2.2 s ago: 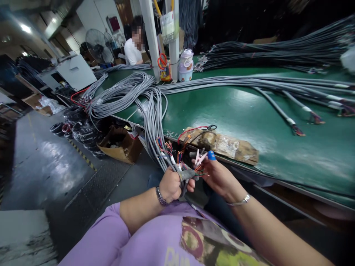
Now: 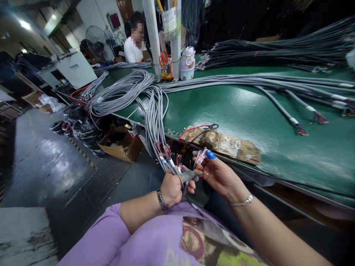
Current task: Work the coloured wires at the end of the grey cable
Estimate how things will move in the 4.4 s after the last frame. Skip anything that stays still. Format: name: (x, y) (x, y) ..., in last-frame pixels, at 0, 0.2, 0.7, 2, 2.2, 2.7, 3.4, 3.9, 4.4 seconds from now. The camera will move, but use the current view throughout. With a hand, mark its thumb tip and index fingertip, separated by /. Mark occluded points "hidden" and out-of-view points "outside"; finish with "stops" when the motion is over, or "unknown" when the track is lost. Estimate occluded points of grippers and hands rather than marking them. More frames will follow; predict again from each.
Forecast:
left hand: (196, 170)/(191, 176) (196, 168)/(191, 174) (197, 167)/(196, 174) (203, 183)/(197, 190) (199, 177)/(196, 186) (198, 167)/(196, 174) (202, 170)/(198, 176) (196, 174)/(194, 183) (189, 171)/(188, 178)
right hand: (206, 150)/(198, 155) (207, 150)/(198, 155) (206, 151)/(198, 157) (197, 174)/(197, 179) (209, 164)/(206, 170) (206, 151)/(199, 163) (210, 148)/(196, 157) (198, 175)/(198, 178) (194, 171)/(198, 178)

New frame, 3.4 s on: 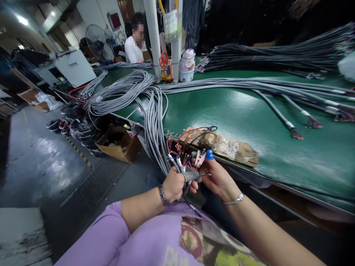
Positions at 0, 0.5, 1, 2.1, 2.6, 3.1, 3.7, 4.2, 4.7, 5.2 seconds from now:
left hand: (201, 171)/(196, 177) (195, 175)/(192, 184) (188, 172)/(187, 179) (199, 172)/(198, 179) (197, 172)/(195, 178) (198, 170)/(197, 178) (193, 170)/(192, 177) (199, 181)/(194, 187) (193, 173)/(191, 181) (194, 176)/(193, 184)
right hand: (208, 149)/(194, 158) (196, 177)/(196, 179) (193, 173)/(196, 179) (208, 150)/(195, 156) (207, 151)/(197, 155) unknown

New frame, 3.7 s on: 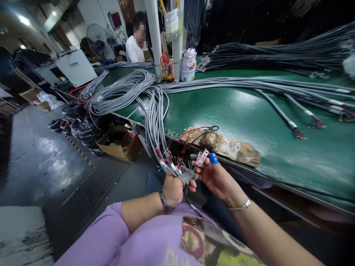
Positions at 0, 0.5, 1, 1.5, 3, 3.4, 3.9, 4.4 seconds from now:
left hand: (194, 169)/(193, 177) (200, 181)/(195, 187) (194, 173)/(193, 181) (195, 176)/(194, 183) (199, 168)/(196, 176) (201, 170)/(196, 178) (194, 167)/(193, 175) (197, 166)/(196, 175)
right hand: (209, 155)/(198, 162) (193, 174)/(193, 178) (199, 169)/(200, 174) (197, 167)/(200, 172) (211, 151)/(198, 159) (211, 149)/(197, 157) (210, 151)/(198, 157) (208, 150)/(194, 159)

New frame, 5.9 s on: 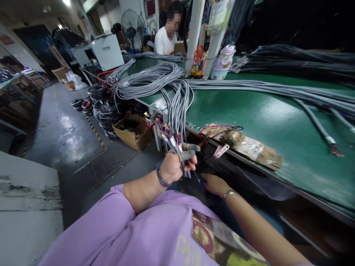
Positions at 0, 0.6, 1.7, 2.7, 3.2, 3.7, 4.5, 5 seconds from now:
left hand: (196, 152)/(198, 151) (216, 186)/(208, 180) (207, 162)/(199, 169) (209, 166)/(201, 172) (208, 167)/(200, 172) (208, 162)/(199, 167) (218, 163)/(213, 168) (217, 166)/(211, 169)
right hand: (201, 183)/(198, 182) (205, 168)/(204, 169) (210, 168)/(211, 173) (210, 162)/(212, 168) (207, 162)/(209, 168) (226, 156)/(222, 161) (228, 143)/(219, 152) (232, 145)/(218, 151)

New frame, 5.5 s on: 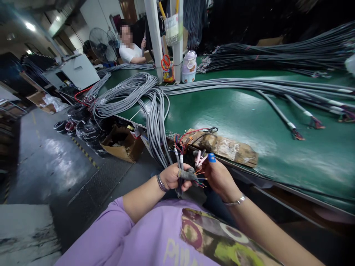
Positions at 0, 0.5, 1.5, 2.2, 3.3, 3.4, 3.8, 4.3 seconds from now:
left hand: (194, 176)/(191, 178) (197, 175)/(194, 177) (200, 177)/(193, 182) (203, 184)/(193, 190) (197, 182)/(188, 188) (198, 182)/(189, 187) (198, 185)/(189, 190) (197, 183)/(189, 187)
right hand: (209, 153)/(199, 159) (207, 150)/(197, 156) (205, 154)/(198, 160) (194, 179)/(198, 181) (192, 179)/(196, 181) (192, 178)/(196, 181) (202, 169)/(204, 170) (192, 179)/(198, 173)

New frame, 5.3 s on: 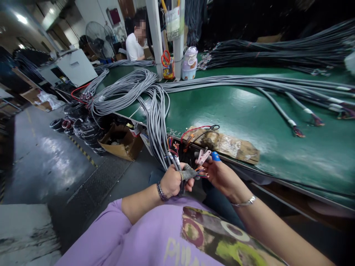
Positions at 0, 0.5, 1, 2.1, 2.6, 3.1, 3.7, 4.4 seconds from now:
left hand: (198, 170)/(191, 176) (202, 166)/(196, 175) (201, 178)/(193, 184) (197, 173)/(191, 181) (200, 169)/(194, 175) (205, 167)/(198, 175) (205, 182)/(196, 186) (203, 168)/(198, 175)
right hand: (209, 153)/(200, 159) (207, 148)/(199, 156) (203, 168)/(199, 173) (197, 169)/(200, 176) (206, 157)/(201, 164) (211, 146)/(196, 157) (198, 175)/(201, 178) (208, 153)/(200, 164)

